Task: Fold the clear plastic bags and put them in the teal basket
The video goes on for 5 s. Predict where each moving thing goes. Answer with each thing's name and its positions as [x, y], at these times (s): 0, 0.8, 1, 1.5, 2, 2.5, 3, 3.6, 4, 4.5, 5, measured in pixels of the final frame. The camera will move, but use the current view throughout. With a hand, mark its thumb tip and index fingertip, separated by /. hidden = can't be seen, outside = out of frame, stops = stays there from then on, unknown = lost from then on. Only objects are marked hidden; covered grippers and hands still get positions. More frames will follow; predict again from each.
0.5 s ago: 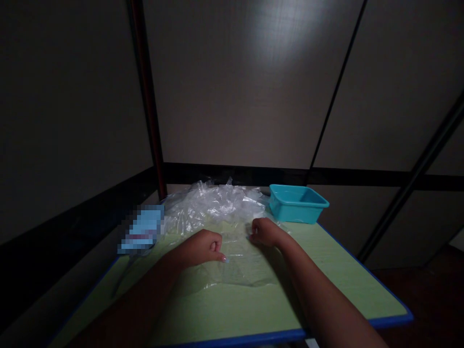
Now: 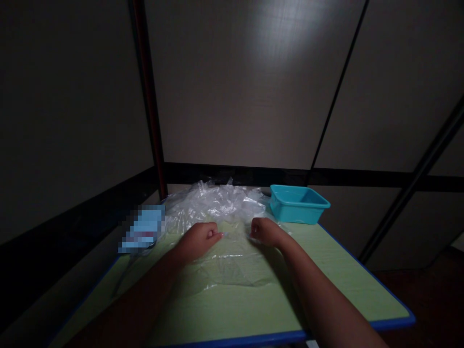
left hand: [223, 235]/[214, 241] [218, 234]/[217, 231] [219, 235]/[217, 234] [215, 237]/[216, 238] [212, 235]/[213, 238] [214, 238]/[214, 239] [210, 239]/[212, 238] [212, 239]/[214, 238] [212, 229]/[213, 228] [228, 245]/[221, 249] [218, 227]/[218, 229]
right hand: [253, 236]/[253, 233] [258, 231]/[253, 230] [258, 231]/[254, 231] [262, 233]/[255, 231] [263, 232]/[256, 232] [260, 235]/[255, 234] [261, 236]/[257, 233] [251, 239]/[252, 236] [257, 226]/[255, 227] [250, 222]/[253, 225] [246, 270]/[240, 271]

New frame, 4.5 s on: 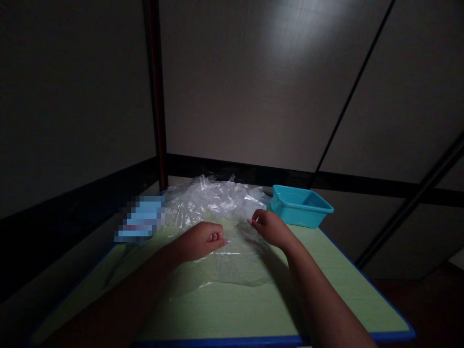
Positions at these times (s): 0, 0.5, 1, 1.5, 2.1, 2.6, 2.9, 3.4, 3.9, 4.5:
clear plastic bag: [229, 256] [226, 258] [218, 255] [217, 255] [218, 259] [229, 253] [228, 247] [233, 250] [228, 259] [227, 257]
left hand: [227, 242]/[220, 246] [218, 224]/[218, 225] [214, 214]/[214, 219] [220, 221]/[218, 228] [229, 228]/[226, 240] [229, 256]/[231, 246] [221, 248]/[225, 248] [222, 250]/[221, 254] [218, 257]/[221, 253] [223, 254]/[216, 257]
right hand: [250, 221]/[253, 224] [244, 270]/[238, 270] unknown

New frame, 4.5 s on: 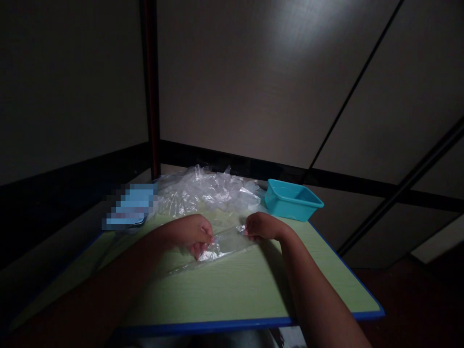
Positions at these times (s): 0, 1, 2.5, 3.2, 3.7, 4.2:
left hand: [218, 243]/[210, 246] [215, 248]/[204, 249] [220, 262]/[228, 238] [217, 267]/[225, 245] [216, 268]/[227, 237] [214, 268]/[227, 237]
right hand: [246, 234]/[248, 235] [247, 231]/[249, 233] [246, 232]/[249, 232] [227, 240]/[228, 255] [236, 230]/[248, 249] [246, 224]/[257, 241]

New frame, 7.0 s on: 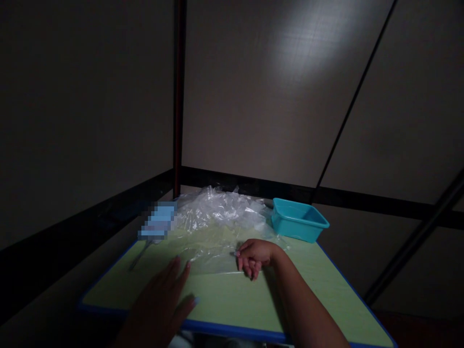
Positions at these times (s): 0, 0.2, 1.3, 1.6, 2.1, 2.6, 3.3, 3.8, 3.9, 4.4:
clear plastic bag: [219, 259] [219, 260] [229, 260] [232, 261] [232, 263] [231, 264] [220, 262] [214, 257] [212, 257] [220, 275]
left hand: [190, 300]/[191, 268] [185, 298]/[183, 268] [222, 253]/[220, 248] [225, 257]/[226, 249] [227, 269]/[231, 248] [227, 261]/[228, 243] [207, 252]/[212, 248] [238, 301]/[232, 261] [239, 300]/[232, 261] outside/[240, 288]
right hand: [237, 258]/[239, 269] [236, 257]/[239, 271] [248, 240]/[244, 241] [255, 245]/[249, 245] [254, 261]/[251, 257] [256, 253]/[254, 251] [233, 251]/[231, 245] [232, 237]/[230, 234] [229, 239]/[227, 231] [238, 293]/[239, 263]

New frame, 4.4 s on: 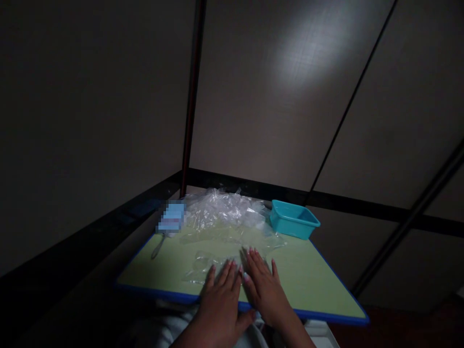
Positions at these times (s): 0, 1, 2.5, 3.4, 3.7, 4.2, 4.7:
clear plastic bag: [231, 263] [228, 270] [238, 268] [237, 271] [237, 271] [239, 268] [237, 266]
left hand: [258, 315]/[247, 273] [255, 293]/[247, 269] [236, 331]/[243, 267] unknown
right hand: [246, 277]/[245, 254] [247, 272]/[246, 254] [250, 269]/[250, 251] [262, 315]/[255, 290] [261, 314]/[254, 289] [266, 315]/[255, 293] [259, 314]/[263, 285]

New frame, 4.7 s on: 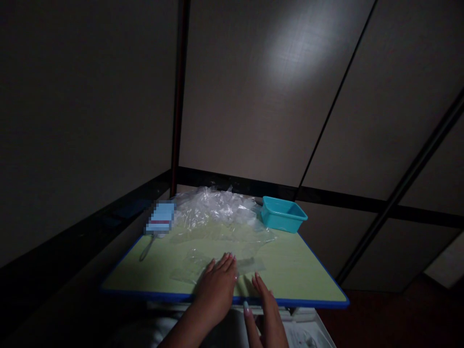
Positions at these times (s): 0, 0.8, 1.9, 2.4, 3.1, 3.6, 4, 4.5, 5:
clear plastic bag: [228, 263] [226, 272] [216, 273] [215, 273] [213, 275] [214, 270] [216, 267] [214, 270] [212, 270]
left hand: [233, 278]/[238, 261] [224, 312]/[224, 270] [198, 255]/[197, 254] [197, 258]/[198, 260] [193, 260]/[194, 261] [195, 255]/[197, 257] [198, 255]/[199, 261] [196, 260]/[198, 266] [193, 258]/[195, 264]
right hand: [249, 307]/[254, 279] [255, 282]/[262, 265] [235, 260]/[236, 258] [235, 262]/[234, 260] [237, 263]/[230, 263] [236, 259]/[231, 259] [237, 260]/[232, 258] [238, 263]/[231, 262] [234, 271]/[230, 268]

